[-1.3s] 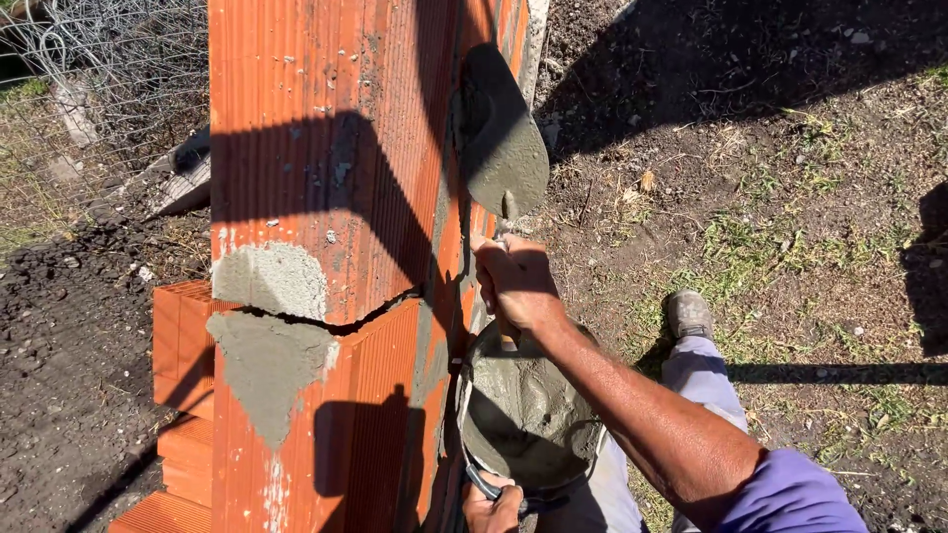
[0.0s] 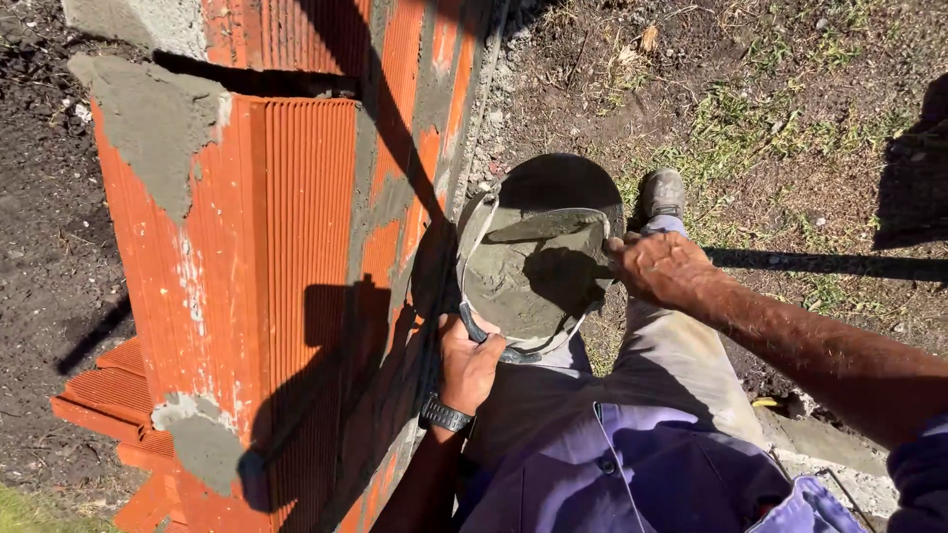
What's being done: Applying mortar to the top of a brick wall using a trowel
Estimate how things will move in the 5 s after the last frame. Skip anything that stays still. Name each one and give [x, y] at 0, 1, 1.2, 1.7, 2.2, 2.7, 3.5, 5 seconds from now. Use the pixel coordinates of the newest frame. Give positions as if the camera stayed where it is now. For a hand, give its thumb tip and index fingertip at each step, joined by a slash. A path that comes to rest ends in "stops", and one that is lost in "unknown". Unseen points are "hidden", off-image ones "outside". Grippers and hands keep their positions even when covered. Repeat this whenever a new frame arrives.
steel trowel with wooden handle: [560, 227] [561, 304] [549, 298] [695, 152] [495, 96] [463, 66] [418, 29] [384, 46]
mortar bucket: [536, 264] [554, 245] [551, 237] [527, 253] [541, 255] [506, 271] [508, 271] [498, 268]
left hand: [496, 337]/[491, 332] [515, 337]/[507, 333] [504, 337]/[497, 334] [485, 335]/[483, 339] [482, 339]/[485, 332] [470, 343]/[468, 343] [469, 340]/[467, 337] [469, 330]/[470, 326]
right hand: [653, 254]/[646, 256] [592, 321]/[596, 318] [581, 330]/[596, 347] [662, 264]/[643, 270] [435, 203]/[452, 233] [505, 129]/[505, 172] [460, 68]/[464, 83] [408, 99]/[446, 151]

